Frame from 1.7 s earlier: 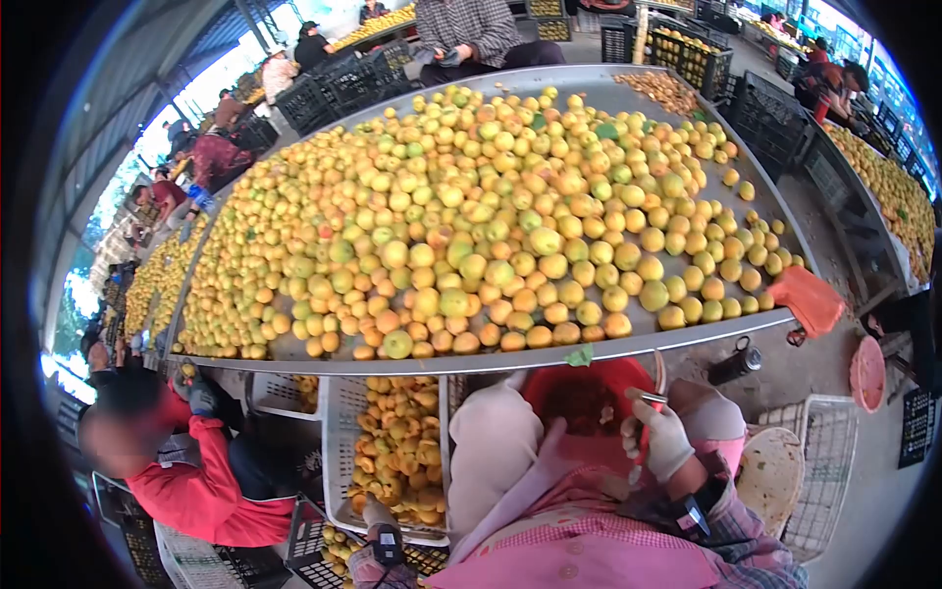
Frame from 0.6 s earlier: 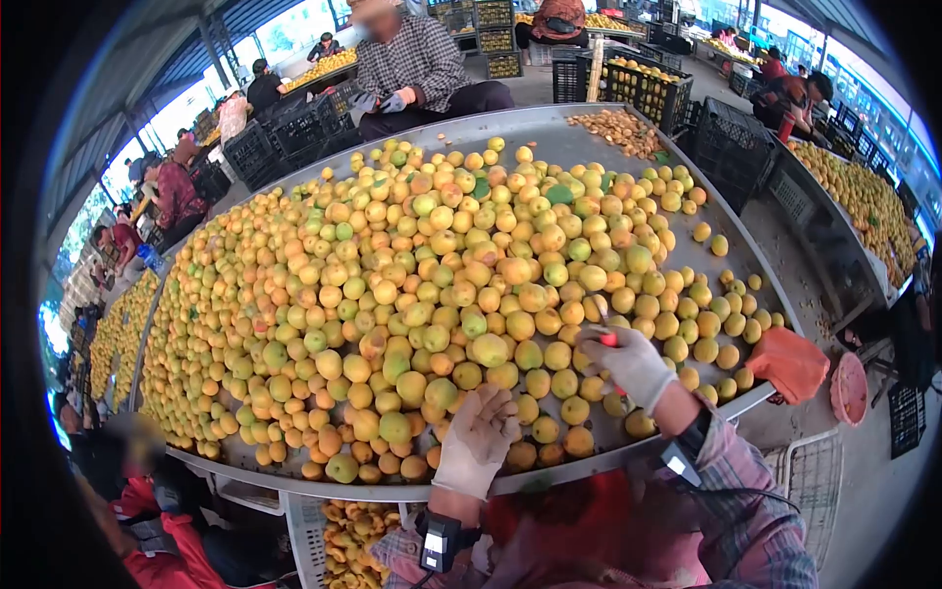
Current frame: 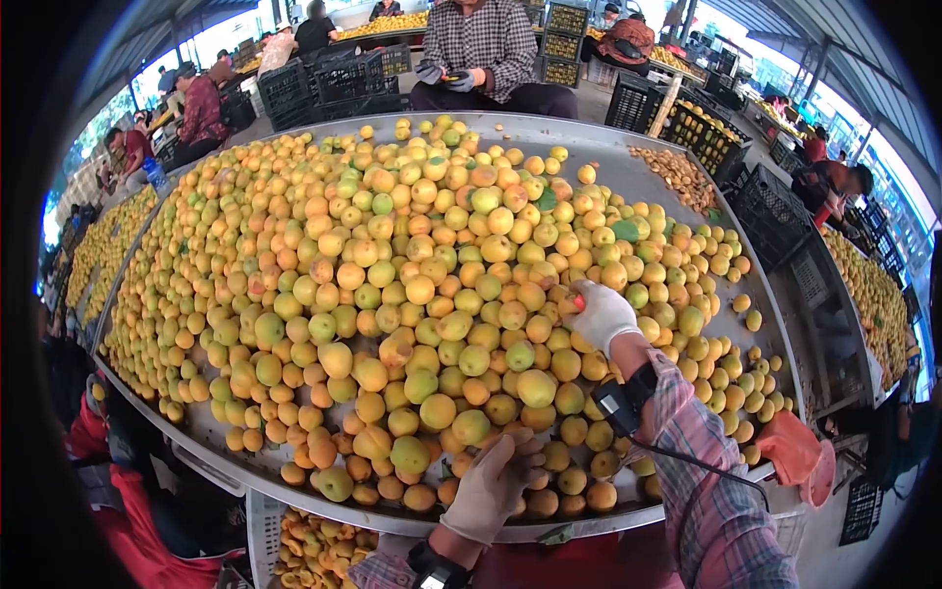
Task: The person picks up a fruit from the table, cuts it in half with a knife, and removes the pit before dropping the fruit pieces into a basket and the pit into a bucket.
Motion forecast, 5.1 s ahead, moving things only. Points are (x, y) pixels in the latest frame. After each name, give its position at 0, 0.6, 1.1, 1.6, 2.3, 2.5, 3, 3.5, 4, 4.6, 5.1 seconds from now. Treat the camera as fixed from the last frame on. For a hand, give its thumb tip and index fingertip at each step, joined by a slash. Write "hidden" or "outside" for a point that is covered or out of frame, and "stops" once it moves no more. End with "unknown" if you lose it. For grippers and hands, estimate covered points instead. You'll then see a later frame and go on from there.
red-handled curved pitting knife: (577, 302) (598, 481) outside outside outside outside outside outside outside stops
yellow apricot: (565, 300) (551, 475) outside outside outside outside outside outside outside stops
left hand: (503, 441)/(526, 434) (560, 496)/(547, 449) outside outside outside/(581, 583) outside/(582, 585) outside outside outside outside outside/(573, 584)
right hand: (568, 315)/(577, 292) (568, 504)/(568, 448) outside/(615, 582) outside outside outside outside outside outside stops

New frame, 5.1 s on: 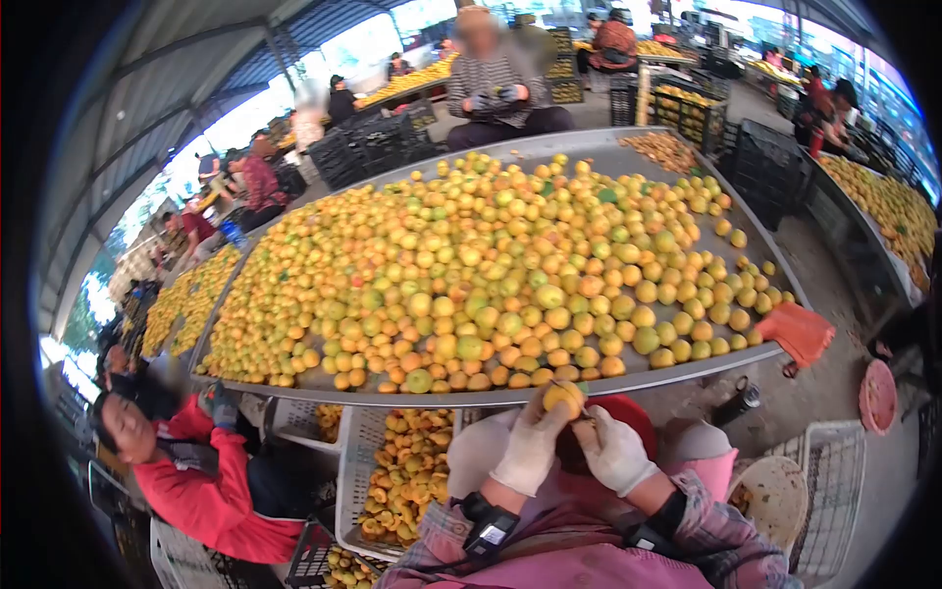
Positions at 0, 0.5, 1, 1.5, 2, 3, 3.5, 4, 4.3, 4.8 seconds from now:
left hand: (564, 405)/(569, 386) (568, 412)/(566, 389) (572, 417)/(568, 402) (570, 408)/(572, 402) (576, 402)/(585, 394) (569, 405)/(567, 395) (574, 405)/(573, 396) (568, 397)/(578, 397) (561, 397)/(567, 394) (572, 408)/(571, 407)
right hand: (576, 429)/(588, 415) (574, 429)/(587, 417) (576, 430)/(586, 415) (577, 432)/(589, 419) (579, 429)/(589, 418) (576, 429)/(583, 420) (580, 424)/(588, 409) (578, 429)/(587, 411) (570, 432)/(579, 417) (571, 430)/(586, 392)

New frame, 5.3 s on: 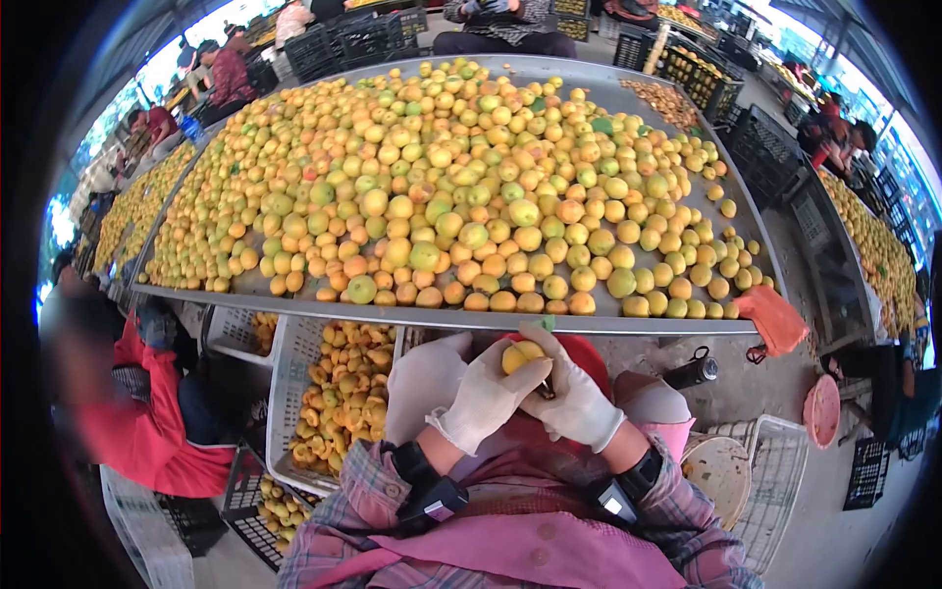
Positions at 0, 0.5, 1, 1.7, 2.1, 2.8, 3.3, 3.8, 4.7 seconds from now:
red-handled curved pitting knife: (546, 387) (550, 415) (557, 393) (557, 400) (556, 394) (555, 389) (546, 399) (540, 404) (685, 352)
yellow apricot: (523, 361) (521, 395) (531, 368) (527, 381) (544, 375) (544, 369) (535, 381) (529, 383) (536, 371)
left hand: (541, 363)/(530, 354) (539, 403)/(531, 383) (546, 393)/(533, 355) (535, 391)/(538, 362) (549, 371)/(559, 380) (551, 362)/(549, 363) (542, 373)/(542, 368) (542, 380)/(537, 375) (540, 406)/(545, 342)
right hand: (518, 398)/(524, 334) (518, 430)/(505, 371) (528, 409)/(538, 349) (537, 415)/(534, 371) (534, 402)/(548, 362) (536, 398)/(552, 359) (524, 407)/(541, 369) (516, 419)/(524, 379) (668, 319)/(643, 346)

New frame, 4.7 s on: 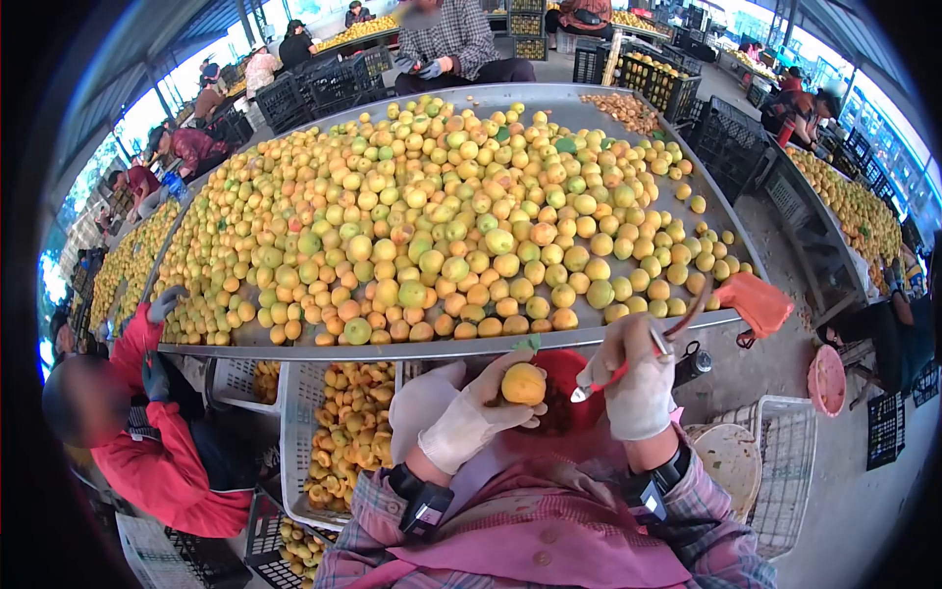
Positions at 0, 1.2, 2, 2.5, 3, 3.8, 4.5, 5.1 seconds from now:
red-handled curved pitting knife: (652, 348) (729, 372) (707, 378) (671, 421) (658, 350) (574, 342) (520, 305) (488, 272)
yellow apricot: (523, 384) (558, 416) (546, 423) (533, 436) (524, 408) (509, 410) (469, 388) (464, 364)
left hand: (529, 415)/(528, 358) (577, 459)/(590, 371) (511, 396)/(570, 379) (532, 404)/(563, 396) (534, 400)/(550, 372) (515, 420)/(518, 382) (474, 396)/(478, 363) (472, 371)/(470, 338)
right hand: (631, 320)/(613, 348) (730, 340)/(665, 392) (713, 349)/(646, 396) (651, 409)/(597, 428) (655, 306)/(610, 344) (520, 337)/(529, 358) (486, 293)/(483, 313) (460, 266)/(456, 284)

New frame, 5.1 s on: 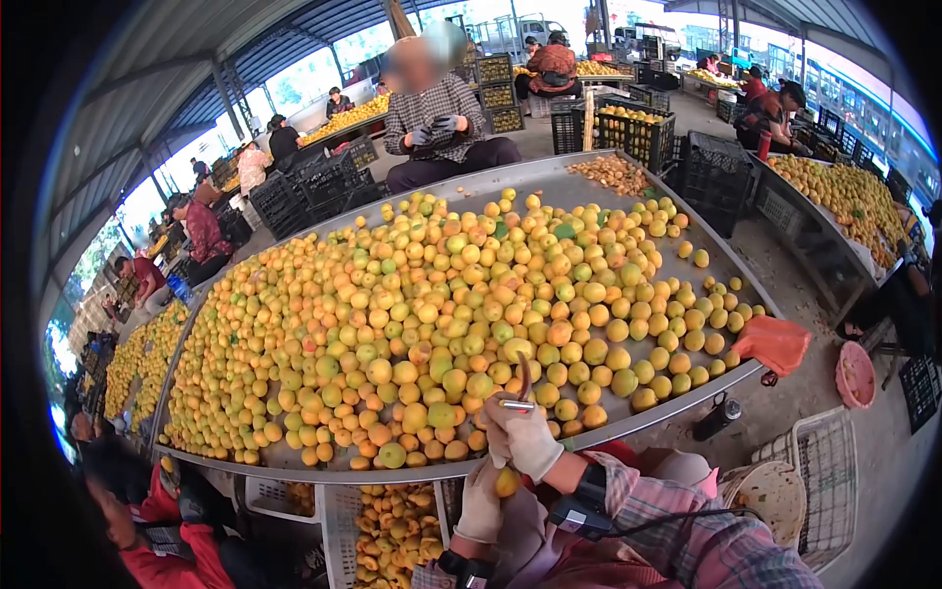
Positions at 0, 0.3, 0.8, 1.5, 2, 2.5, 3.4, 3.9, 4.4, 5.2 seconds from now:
red-handled curved pitting knife: (517, 403) (505, 404) (484, 481) (533, 424) (507, 425) (482, 503) (547, 479) (535, 490) (516, 486) (501, 479)
yellow apricot: (505, 482) (494, 478) (497, 487) (501, 499) (493, 498) (493, 511) (483, 500) (514, 507) (492, 502) (476, 490)
left hand: (513, 486)/(506, 458) (500, 475)/(499, 462) (507, 491)/(496, 469) (512, 507)/(500, 487) (500, 505)/(497, 484) (508, 512)/(495, 488) (505, 518)/(477, 479) (535, 519)/(513, 481) (509, 506)/(491, 479) (467, 484)/(476, 476)
right hand: (489, 403)/(488, 420) (477, 406)/(477, 422) (456, 478)/(461, 479) (508, 415)/(509, 447) (481, 422)/(483, 452) (452, 507)/(454, 508) (517, 471)/(515, 479) (516, 496)/(510, 501) (497, 489)/(491, 490) (479, 480)/(480, 483)

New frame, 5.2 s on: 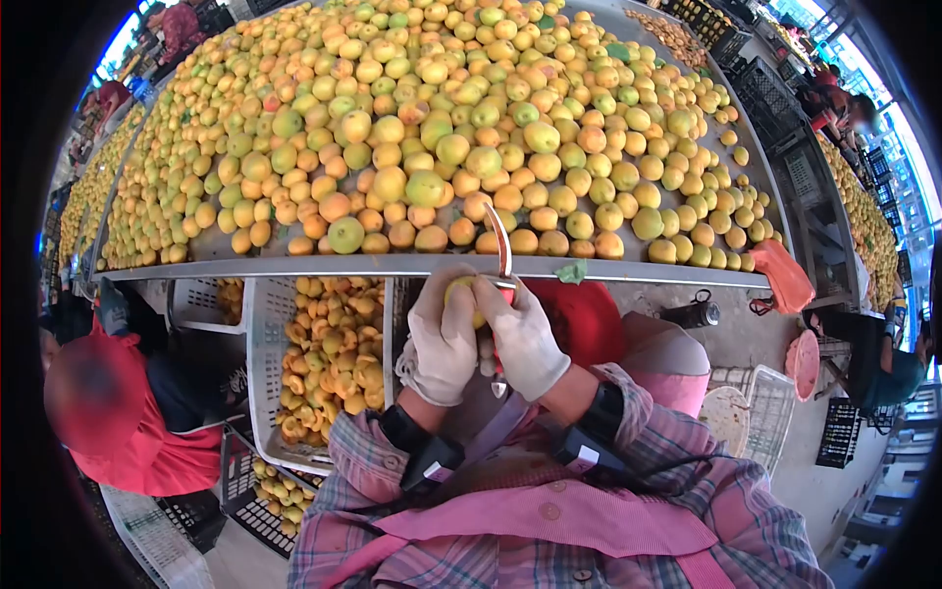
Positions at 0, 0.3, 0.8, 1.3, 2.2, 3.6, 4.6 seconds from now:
red-handled curved pitting knife: (505, 289) (505, 288) (499, 294) (500, 306) (524, 323) (513, 315) (578, 298)
yellow apricot: (467, 299) (474, 303) (471, 303) (471, 302) (489, 338) (422, 314) (415, 373)
left hand: (461, 286)/(471, 276) (467, 285)/(475, 281) (457, 284)/(471, 281) (459, 293)/(470, 288) (508, 358)/(487, 306) (420, 310)/(435, 298) (443, 384)/(432, 349)
right hand: (477, 284)/(471, 289) (477, 284)/(473, 285) (471, 289)/(470, 285) (472, 302)/(466, 295) (504, 318)/(487, 337) (484, 322)/(465, 318) (530, 283)/(502, 315)

